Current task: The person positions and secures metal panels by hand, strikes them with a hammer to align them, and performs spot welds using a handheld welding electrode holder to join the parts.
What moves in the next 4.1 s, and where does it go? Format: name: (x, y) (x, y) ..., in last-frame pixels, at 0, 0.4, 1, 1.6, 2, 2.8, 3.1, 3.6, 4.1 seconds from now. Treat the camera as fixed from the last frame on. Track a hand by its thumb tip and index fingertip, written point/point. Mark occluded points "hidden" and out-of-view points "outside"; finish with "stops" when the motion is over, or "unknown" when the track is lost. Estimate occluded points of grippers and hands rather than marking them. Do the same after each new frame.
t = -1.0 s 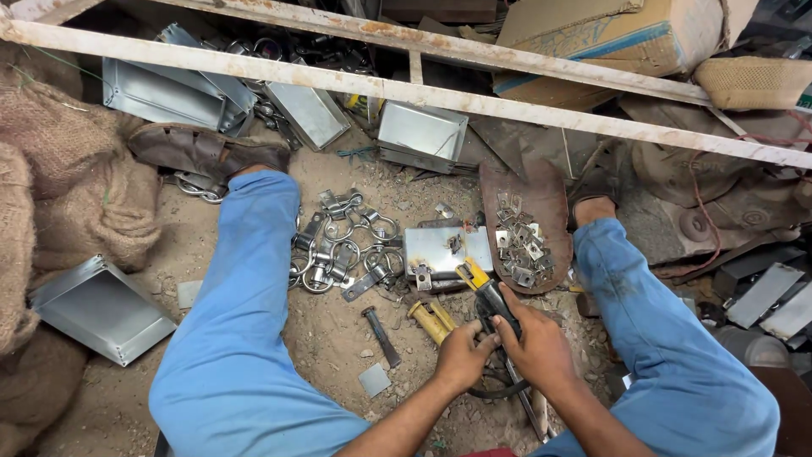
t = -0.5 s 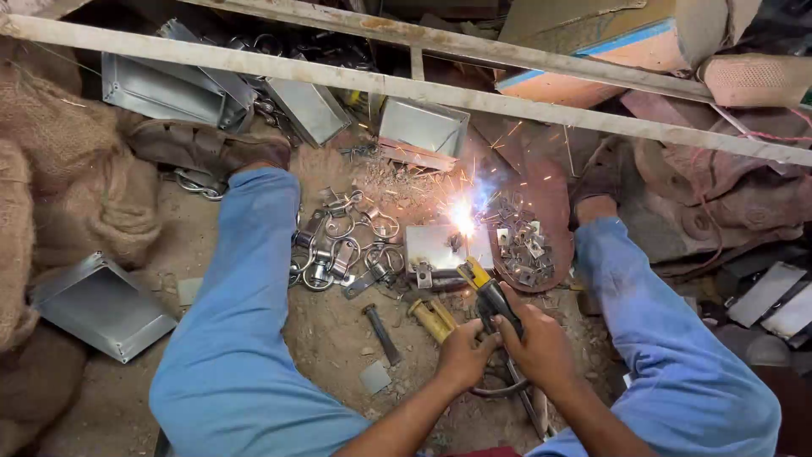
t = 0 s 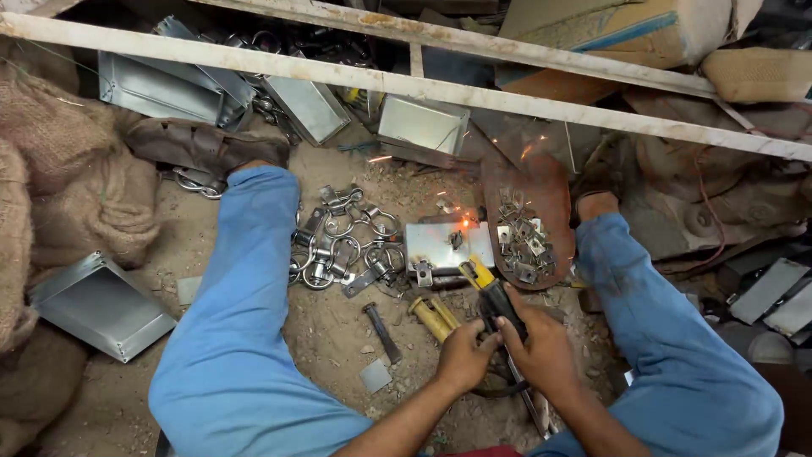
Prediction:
yellow and black welding electrode holder: (491, 292) (488, 293) (490, 292) (492, 293) (529, 293) (515, 292) stops
right hand: (502, 323)/(511, 287) (499, 320)/(507, 283) (501, 321)/(509, 283) (501, 320)/(509, 284) (528, 316)/(532, 293) (516, 318)/(525, 292) stops

